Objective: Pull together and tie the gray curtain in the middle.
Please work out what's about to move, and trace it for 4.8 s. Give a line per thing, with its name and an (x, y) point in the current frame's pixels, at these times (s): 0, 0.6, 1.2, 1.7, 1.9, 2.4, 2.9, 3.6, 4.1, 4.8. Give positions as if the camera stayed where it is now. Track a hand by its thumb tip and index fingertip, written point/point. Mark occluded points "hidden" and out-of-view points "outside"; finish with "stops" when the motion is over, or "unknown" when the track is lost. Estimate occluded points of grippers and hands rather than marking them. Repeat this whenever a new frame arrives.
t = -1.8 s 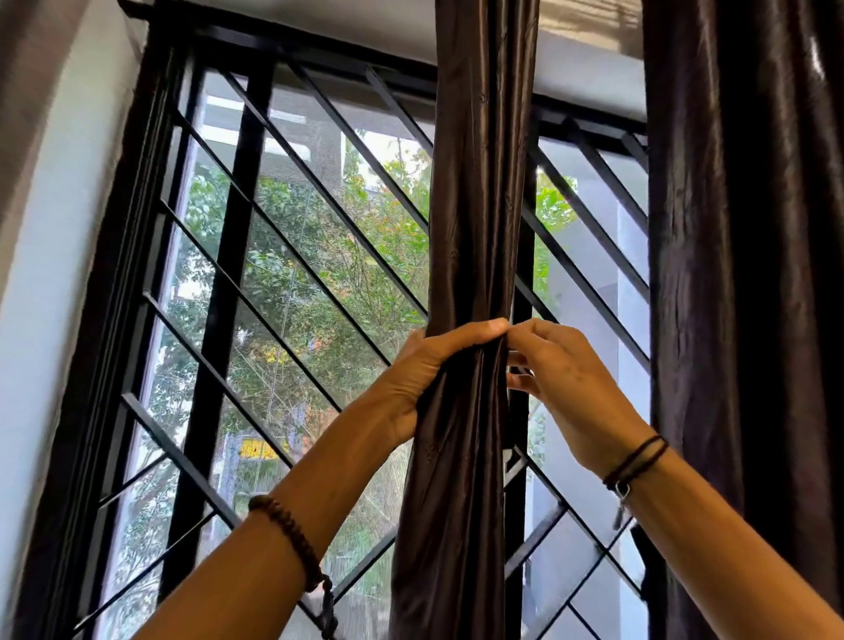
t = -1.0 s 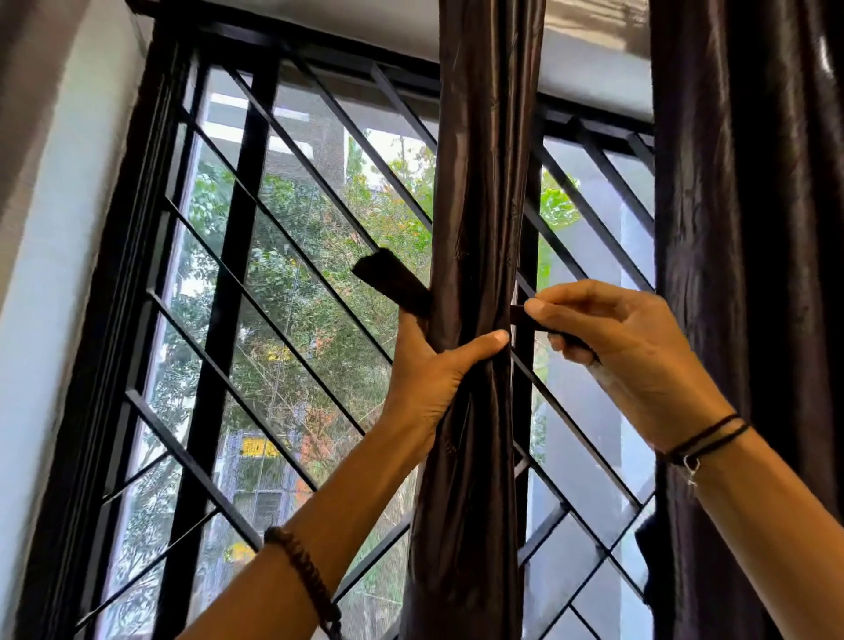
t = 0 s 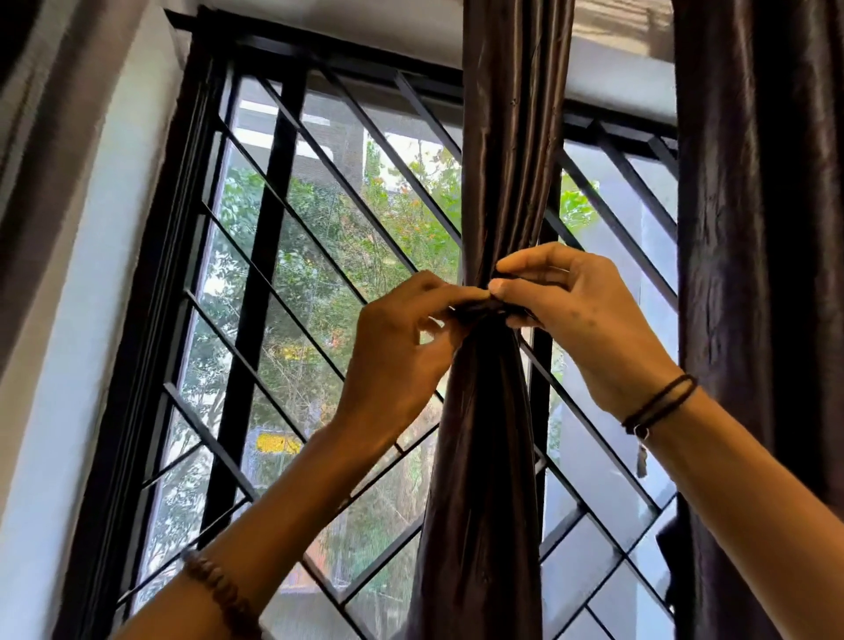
dark gray-brown curtain: (491, 356) (498, 371) (496, 376) (502, 384) (508, 353) (508, 350) (495, 371) (513, 365) (515, 356) (536, 403)
dark fabric curtain tie: (484, 310) (498, 309) (483, 321) (485, 310) (505, 294) (497, 270) (508, 314) (507, 306) (511, 311) (539, 323)
left hand: (469, 319)/(485, 288) (457, 289)/(457, 253) (471, 290)/(460, 296) (496, 311)/(501, 305) (490, 311)/(506, 300) (511, 292)/(499, 257) (513, 297)/(513, 309) (492, 297)/(496, 297) (479, 261)/(484, 273) (548, 322)/(547, 345)
right hand: (497, 283)/(499, 273) (471, 307)/(467, 289) (499, 327)/(499, 321) (505, 328)/(506, 315) (536, 279)/(536, 272) (506, 258)/(512, 253) (506, 335)/(513, 328) (509, 306)/(524, 335) (554, 319)/(559, 358) (585, 335)/(589, 360)

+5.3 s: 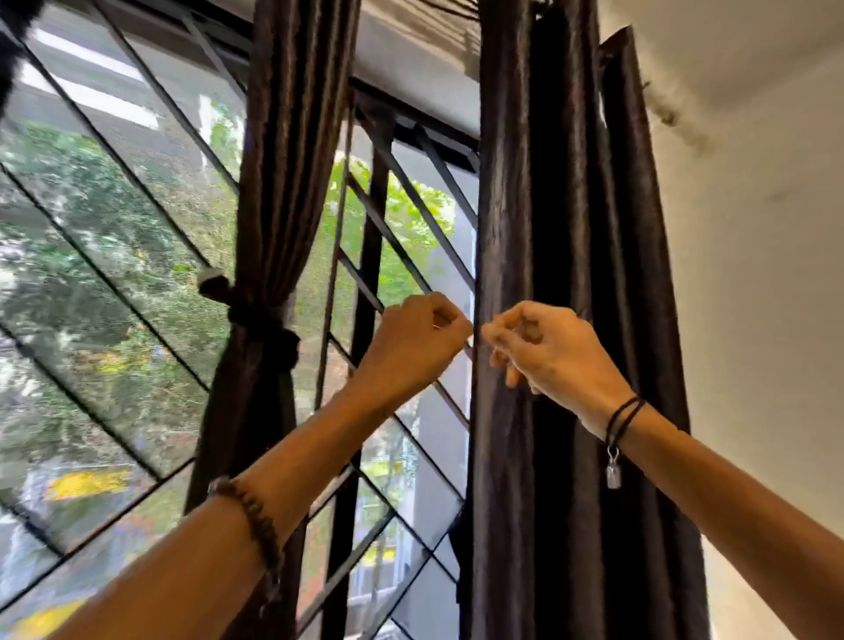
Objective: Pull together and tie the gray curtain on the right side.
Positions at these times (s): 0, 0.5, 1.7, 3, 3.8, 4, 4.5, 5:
dark gray-brown curtain: (587, 330) (572, 313) (635, 278) (563, 253) (573, 277) (595, 298) (621, 333) (615, 413)
left hand: (467, 323)/(468, 329) (546, 239)/(510, 199) (613, 245)/(623, 197) (542, 197)/(547, 200) (543, 243)/(544, 240) (535, 276)/(547, 270) (540, 351)/(549, 328) (549, 459)/(553, 427)
right hand: (485, 325)/(491, 340) (556, 260)/(559, 264) (645, 238)/(649, 227) (579, 177)/(580, 166) (562, 212)/(574, 173) (567, 253)/(584, 209) (573, 317)/(600, 268) (595, 405)/(582, 363)

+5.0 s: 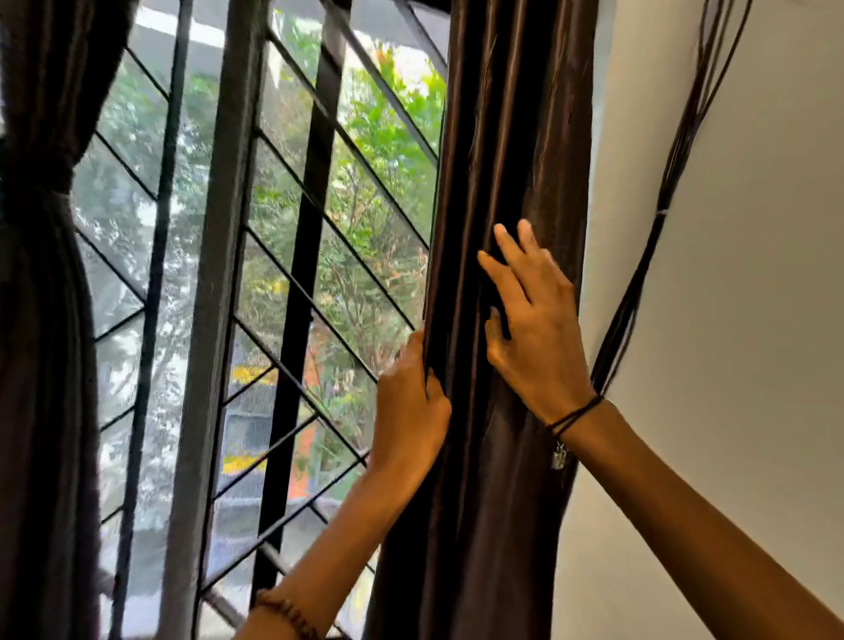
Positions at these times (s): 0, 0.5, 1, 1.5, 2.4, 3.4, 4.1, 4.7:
dark gray-brown curtain: (488, 317) (492, 350) (484, 388) (466, 412) (475, 418) (464, 425) (472, 436) (481, 453)
left hand: (423, 373)/(440, 335) (452, 468)/(451, 397) (428, 454)/(416, 404) (333, 418)/(344, 403) (390, 459)/(402, 414) (385, 432)/(381, 481) (356, 425)/(345, 474) (384, 442)/(388, 482)
right hand: (512, 314)/(491, 253) (459, 370)/(469, 366) (450, 417)/(473, 397) (511, 434)/(513, 414) (403, 468)/(411, 432) (425, 478)/(432, 439) (465, 461)/(468, 480) (417, 481)/(427, 458)

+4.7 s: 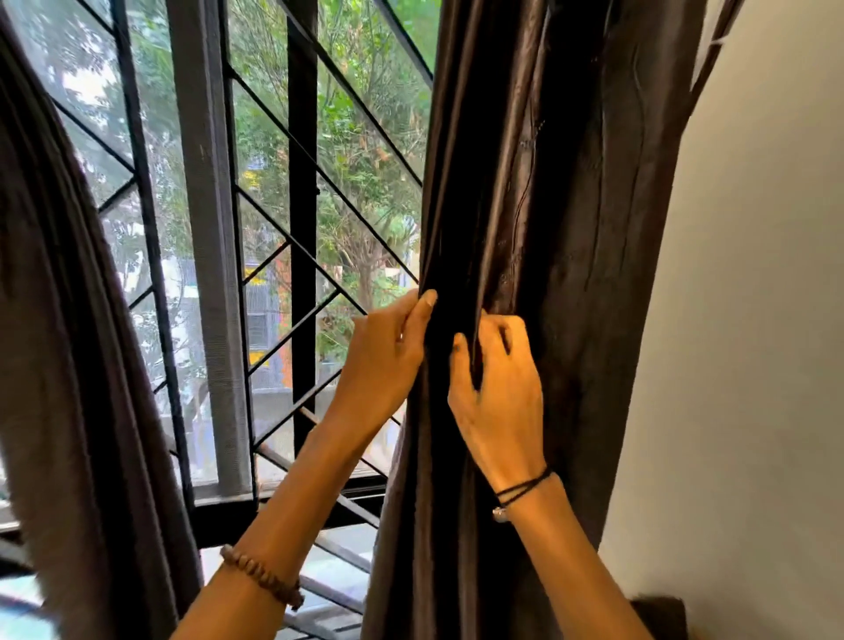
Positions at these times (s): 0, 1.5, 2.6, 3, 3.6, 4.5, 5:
dark gray-brown curtain: (527, 303) (525, 284) (495, 276) (485, 282) (477, 272) (495, 271) (484, 280)
left hand: (432, 298)/(438, 334) (418, 277)/(400, 327) (406, 272)/(404, 315) (462, 287)/(476, 316) (455, 291)/(469, 322) (507, 319)/(502, 323) (514, 339)/(508, 336)
right hand: (463, 333)/(470, 313) (540, 316)/(618, 281) (547, 321)/(567, 310) (472, 335)/(484, 287) (469, 332)/(457, 289) (508, 311)/(478, 317) (458, 356)/(439, 405)

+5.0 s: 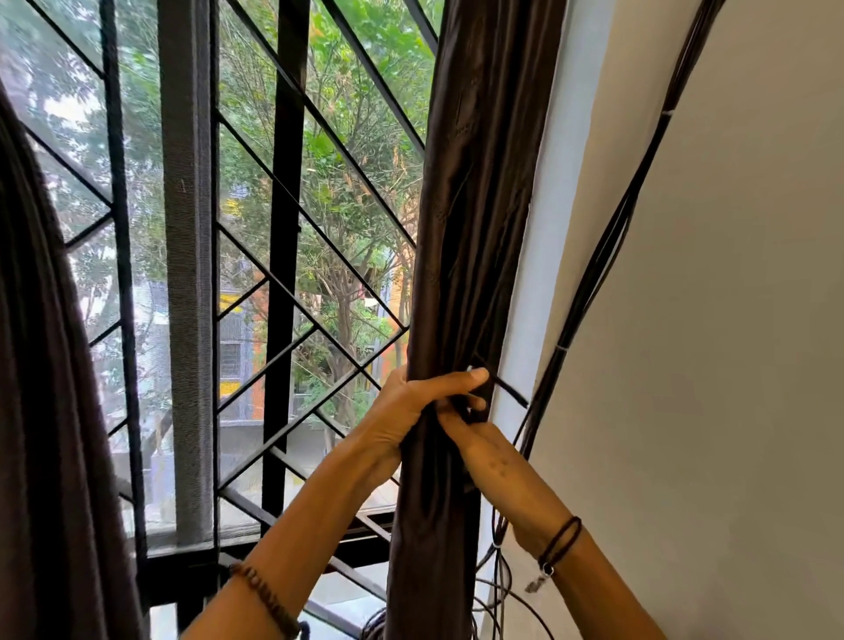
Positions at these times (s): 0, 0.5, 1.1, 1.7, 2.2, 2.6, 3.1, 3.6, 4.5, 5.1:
dark gray-brown curtain: (459, 323) (443, 333) (436, 332) (424, 321) (440, 319) (438, 320) (442, 314) (443, 312) (454, 320) (454, 299)
dark fabric curtain tie: hidden hidden (470, 345) (460, 357) (455, 367) (413, 371) (424, 373) (429, 367) (437, 357) (448, 348)
left hand: (488, 382)/(482, 379) (477, 378)/(490, 380) (464, 382)/(476, 374) (445, 367)/(442, 362) (390, 353)/(399, 343) (406, 383)/(400, 359) (447, 384)/(446, 331) (422, 351)/(433, 340) (423, 351)/(435, 340) (443, 361)/(451, 352)
right hand: (433, 399)/(414, 447) (511, 366)/(507, 353) (477, 360)/(461, 332) (517, 367)/(503, 362) (455, 369)/(450, 372) (420, 362)/(425, 363) (426, 357)/(423, 343) (416, 414)/(441, 358) (459, 387)/(464, 371) (472, 332)/(463, 320)

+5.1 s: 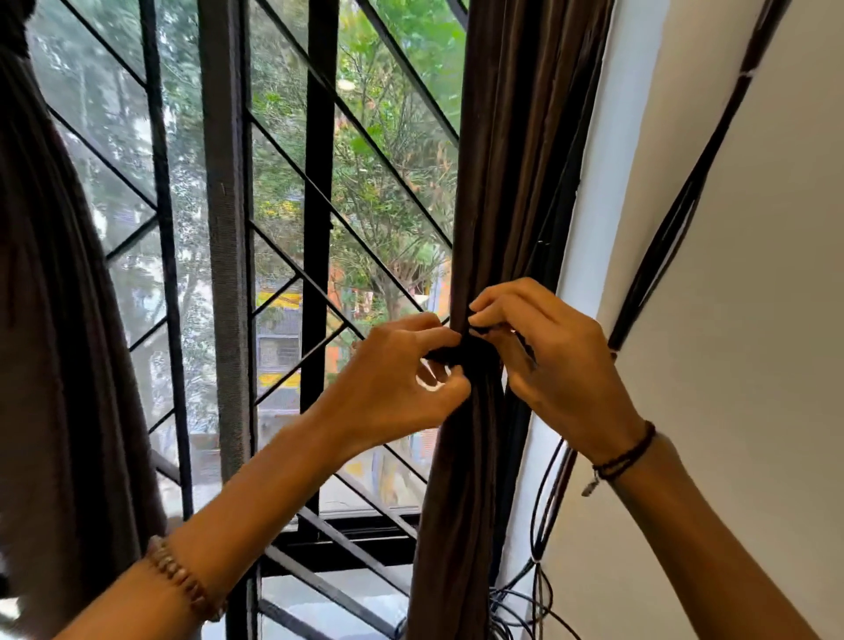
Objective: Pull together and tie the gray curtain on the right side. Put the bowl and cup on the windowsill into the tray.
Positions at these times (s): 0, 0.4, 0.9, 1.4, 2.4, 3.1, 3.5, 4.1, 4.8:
dark gray-brown curtain: (477, 297) (471, 308) (488, 324) (495, 322) (505, 325) (474, 411) (474, 411) (474, 411) hidden
dark fabric curtain tie: (472, 350) (472, 351) (490, 353) (472, 354) (493, 366) (466, 339) hidden hidden hidden
left hand: (462, 364)/(472, 354) (466, 367)/(460, 347) (491, 375)/(480, 356) (521, 368)/(500, 379) (477, 347)/(468, 357) (393, 445)/(390, 455) (209, 633)/outside outside outside
right hand: (495, 333)/(484, 319) (485, 328)/(482, 318) (514, 364)/(523, 357) (482, 385)/(494, 383) (516, 393)/(534, 446) (418, 469)/(418, 500) outside outside outside

